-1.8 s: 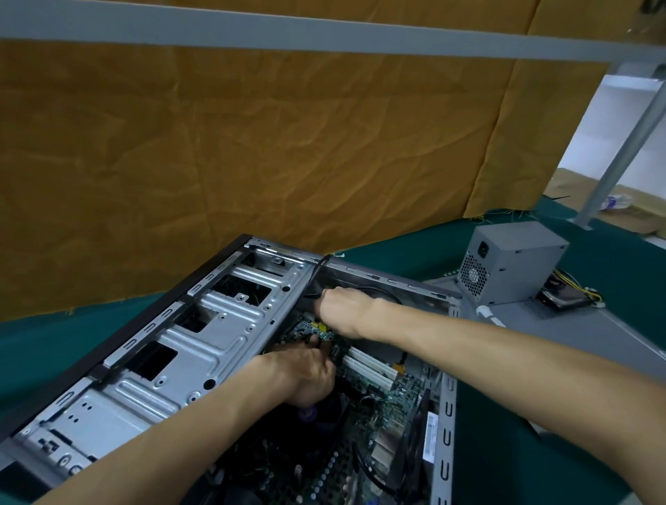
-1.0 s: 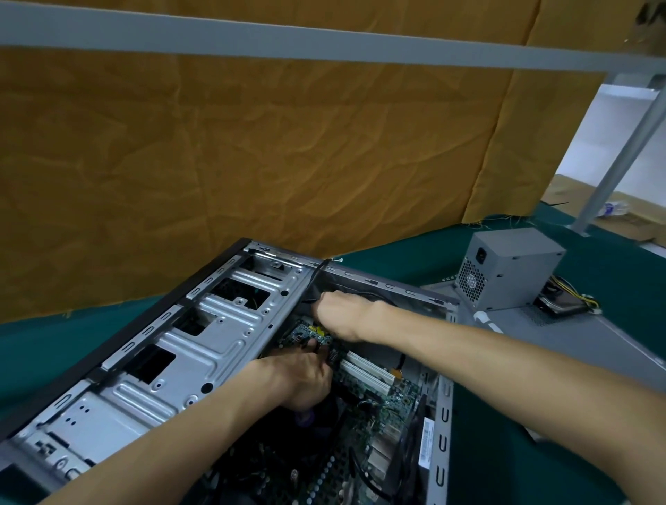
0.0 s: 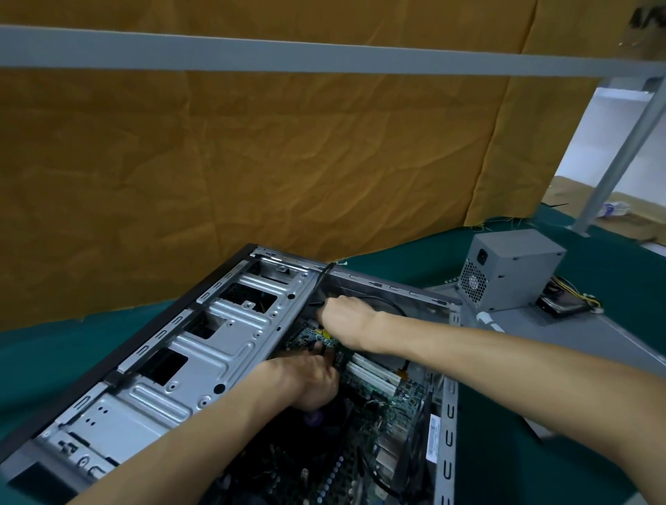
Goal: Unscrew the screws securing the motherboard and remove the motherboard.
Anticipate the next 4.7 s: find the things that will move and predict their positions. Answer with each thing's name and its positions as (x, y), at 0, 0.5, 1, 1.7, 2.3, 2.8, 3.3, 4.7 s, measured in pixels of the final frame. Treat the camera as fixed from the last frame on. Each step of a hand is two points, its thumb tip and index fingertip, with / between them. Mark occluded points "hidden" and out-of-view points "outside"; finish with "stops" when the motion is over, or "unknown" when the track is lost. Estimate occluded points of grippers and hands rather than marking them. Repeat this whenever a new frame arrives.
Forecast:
open computer case: (271, 396) (271, 396) (271, 396) (275, 382) (270, 386) (282, 380) stops
black cable with orange connector: (387, 301) (387, 301) (387, 301) (387, 301) (387, 301) (387, 301) (360, 285) (356, 282)
left hand: (322, 378)/(323, 354) (322, 373)/(320, 356) (324, 355)/(318, 347) (318, 309)/(328, 288) (286, 329)/(304, 283) (343, 355)/(358, 345) (340, 454)/(359, 391) (349, 366)/(360, 351)
right hand: (343, 313)/(332, 316) (345, 315)/(338, 320) (338, 317)/(325, 307) (335, 259)/(328, 254) (343, 290)/(328, 251) (376, 316)/(378, 312) (379, 331)/(383, 330) (369, 320)/(369, 325)

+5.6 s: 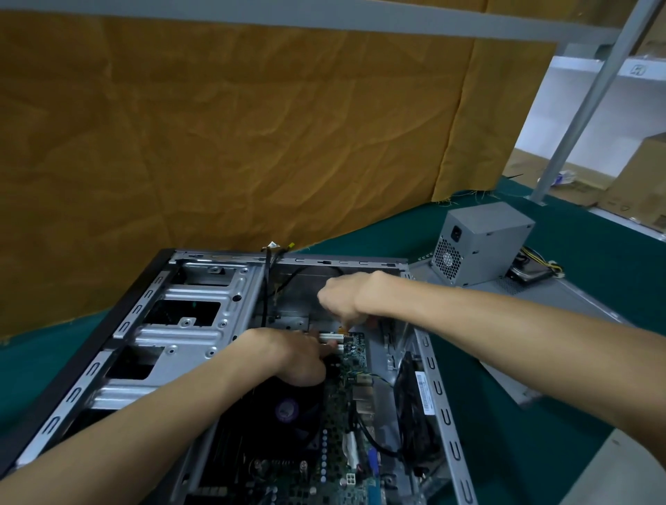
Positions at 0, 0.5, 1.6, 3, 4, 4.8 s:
black cable with orange connector: (333, 269) (335, 269) (334, 269) (334, 270) (309, 267) (327, 260)
left hand: (320, 360)/(339, 339) (318, 362)/(337, 339) (320, 364)/(340, 341) (318, 365)/(341, 344) (306, 295)/(316, 302) (336, 352)/(341, 350)
right hand: (348, 313)/(347, 311) (350, 312)/(350, 314) (350, 311)/(348, 314) (352, 318)/(350, 318) (368, 303)/(316, 265) (344, 277)/(361, 272)

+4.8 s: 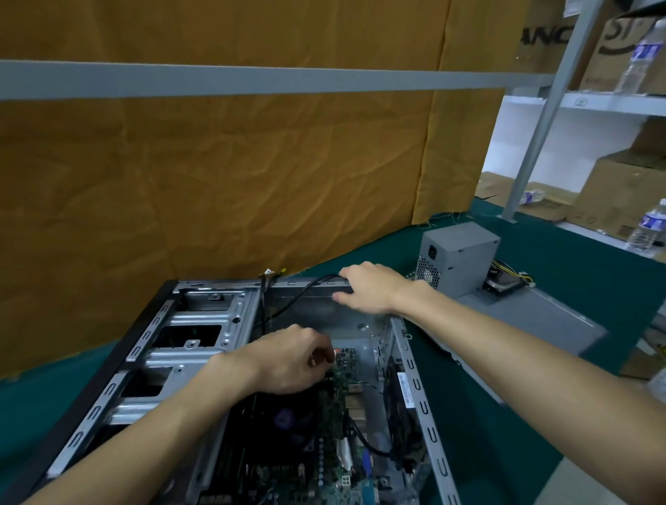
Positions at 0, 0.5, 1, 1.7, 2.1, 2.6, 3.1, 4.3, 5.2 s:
left hand: (328, 363)/(333, 361) (333, 434)/(325, 383) (313, 467)/(315, 405) (329, 452)/(318, 391) (328, 453)/(317, 391) (328, 452)/(316, 390) (327, 453)/(314, 392) (324, 448)/(305, 392) (323, 450)/(312, 393)
right hand: (332, 295)/(348, 291) (325, 321)/(322, 314) (337, 372)/(344, 376) (348, 363)/(344, 367) (348, 361)/(342, 364) (348, 360)/(345, 365) (349, 361)/(346, 364) (352, 336)/(359, 344) (359, 438)/(356, 428)

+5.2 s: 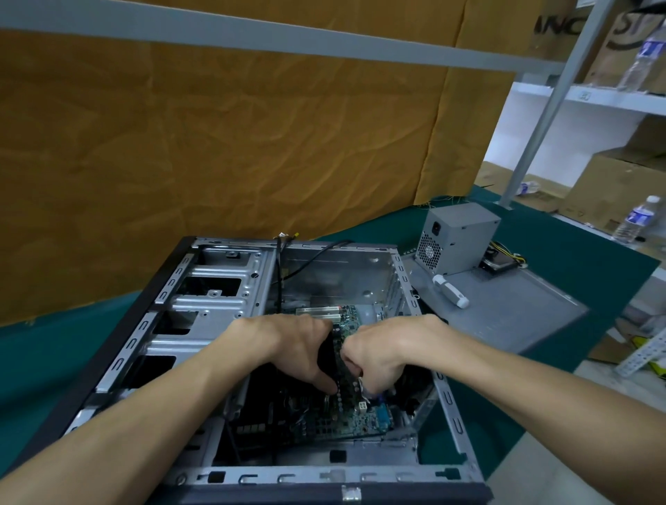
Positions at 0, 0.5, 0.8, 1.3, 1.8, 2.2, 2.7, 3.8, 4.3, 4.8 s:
black rear fan cable: (382, 394) (382, 394) (379, 390) (374, 390) (387, 395) (382, 395) (380, 399) (376, 411) (376, 423) (376, 420)
left hand: (335, 391)/(323, 345) (326, 380)/(321, 333) (367, 379)/(367, 368) (369, 389)/(354, 386) (328, 379)/(327, 336) (324, 379)/(316, 338) (325, 382)/(314, 336) (323, 385)/(315, 335) (323, 384)/(316, 329) (323, 386)/(311, 340)
right hand: (368, 382)/(364, 375) (373, 321)/(377, 328) (373, 281)/(360, 284) (372, 286)/(359, 289) (339, 385)/(354, 370) (363, 397)/(366, 377) (368, 381)/(370, 379) (363, 383)/(360, 380) (365, 393)/(366, 396) (363, 388)/(364, 388)

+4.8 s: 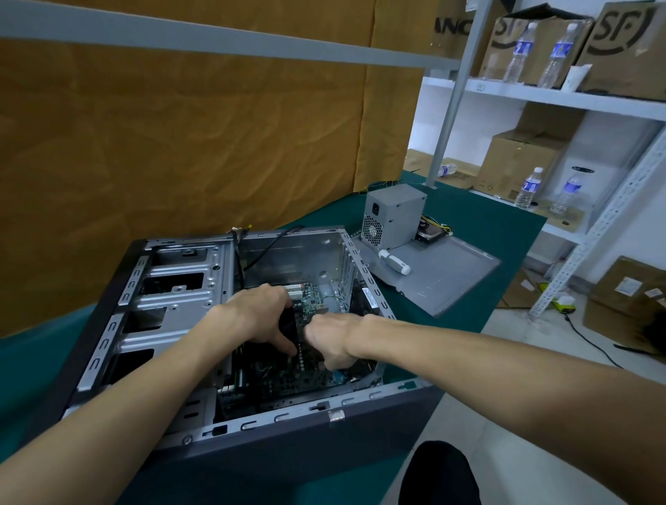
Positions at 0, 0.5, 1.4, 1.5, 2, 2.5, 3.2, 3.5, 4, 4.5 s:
open computer case: (245, 337) (245, 337) (245, 337) (245, 337) (245, 337) (245, 337) (247, 339) (252, 334) (277, 333) (281, 336)
green motherboard with CPU fan: (282, 344) (282, 339) (283, 338) (282, 339) (282, 345) (286, 332) (318, 338) stops
black rear fan cable: (347, 365) (345, 353) (347, 355) (346, 356) (359, 354) stops
left hand: (297, 355)/(279, 319) (297, 353)/(279, 317) (296, 354)/(280, 319) (297, 354)/(279, 320) (299, 354)/(282, 316) (294, 361)/(285, 309) (231, 300)/(252, 254) (242, 285)/(267, 244) (271, 276)/(275, 249) (235, 292)/(258, 263)
right hand: (332, 351)/(333, 349) (332, 344)/(335, 341) (335, 339)/(335, 340) (335, 342)/(334, 343) (338, 298)/(333, 297) (318, 251)/(316, 228) (344, 255)/(342, 233) (350, 255)/(347, 221) (357, 267)/(356, 216) (352, 245)/(331, 216)

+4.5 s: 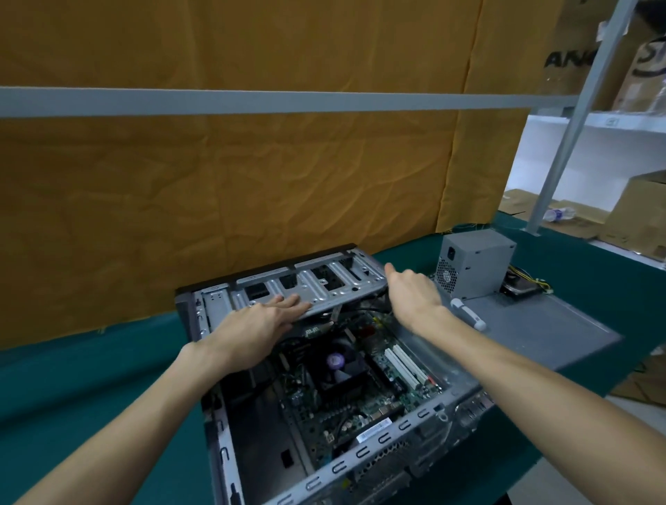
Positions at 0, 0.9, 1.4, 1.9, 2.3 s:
open computer case: (325, 370) (354, 368) stops
thin black front-panel cable: hidden (269, 369) (251, 358) (292, 247) (282, 223)
left hand: (288, 317)/(313, 294) (286, 310)/(293, 305) (281, 306)/(285, 303) (291, 261)/(291, 286) (264, 249)/(273, 266)
right hand: (412, 289)/(394, 256) (306, 377)/(316, 358) (290, 351)/(301, 355) (326, 251)/(337, 245) (330, 228)/(330, 210)

